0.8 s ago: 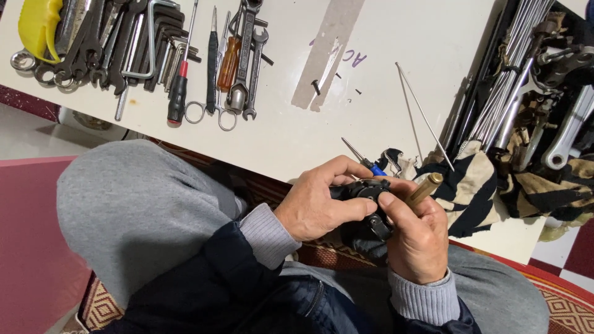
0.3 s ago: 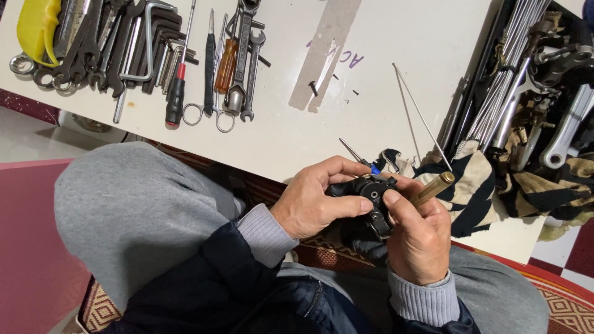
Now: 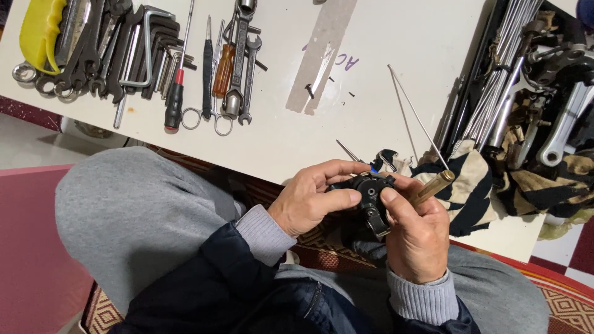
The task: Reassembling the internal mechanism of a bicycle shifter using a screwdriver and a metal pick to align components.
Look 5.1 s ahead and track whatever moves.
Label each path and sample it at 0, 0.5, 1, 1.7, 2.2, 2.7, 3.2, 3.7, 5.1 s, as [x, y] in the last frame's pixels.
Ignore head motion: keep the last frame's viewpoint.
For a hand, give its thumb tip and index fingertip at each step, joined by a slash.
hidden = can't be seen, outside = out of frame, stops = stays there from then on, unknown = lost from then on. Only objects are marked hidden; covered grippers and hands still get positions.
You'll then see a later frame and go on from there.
screwdriver with translucent yellowish handle: [431, 188] [424, 188] [427, 186] [417, 190] [423, 190] [416, 190] [417, 194] [418, 199] [415, 215]
left hand: [357, 196]/[369, 172] [363, 198]/[371, 173] [364, 202]/[366, 176] [359, 189]/[361, 176] [365, 192]/[368, 179] [365, 195]/[361, 179] [366, 201]/[361, 181] [364, 199]/[362, 180] [369, 210]/[375, 181]
right hand: [387, 192]/[388, 177] [381, 196]/[381, 175] [385, 195]/[384, 178] [375, 200]/[379, 177] [372, 203]/[386, 179] [373, 201]/[378, 177] [376, 201]/[377, 177] [375, 202]/[380, 180] [379, 218]/[387, 190]

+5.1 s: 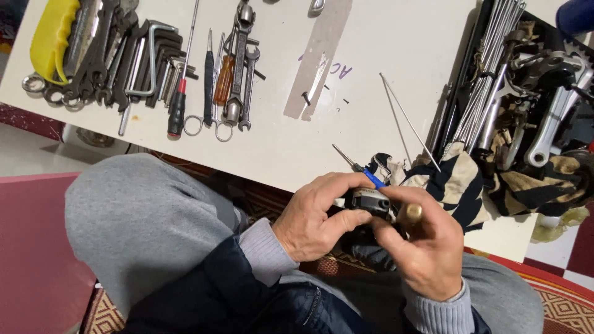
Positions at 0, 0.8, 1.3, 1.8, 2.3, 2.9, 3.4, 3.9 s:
black and silver bicycle shifter: [368, 202] [380, 210] [367, 199] [353, 197] [363, 201] [355, 189] [352, 190] [357, 200]
screwdriver with translucent yellowish handle: [410, 216] [368, 273] [354, 257] [380, 250] [408, 199] [400, 196] [390, 195] [412, 190]
left hand: [366, 211]/[371, 184] [370, 214]/[382, 195] [357, 204]/[355, 180] [352, 198]/[348, 170] [369, 205]/[360, 173] [356, 193]/[348, 167] [352, 200]/[354, 167] [356, 209]/[360, 176]
right hand: [377, 220]/[383, 192] [379, 232]/[377, 224] [369, 219]/[362, 214] [355, 239]/[376, 205] [377, 218]/[376, 195] [365, 205]/[373, 186] [359, 205]/[365, 190] [382, 192]/[389, 172]

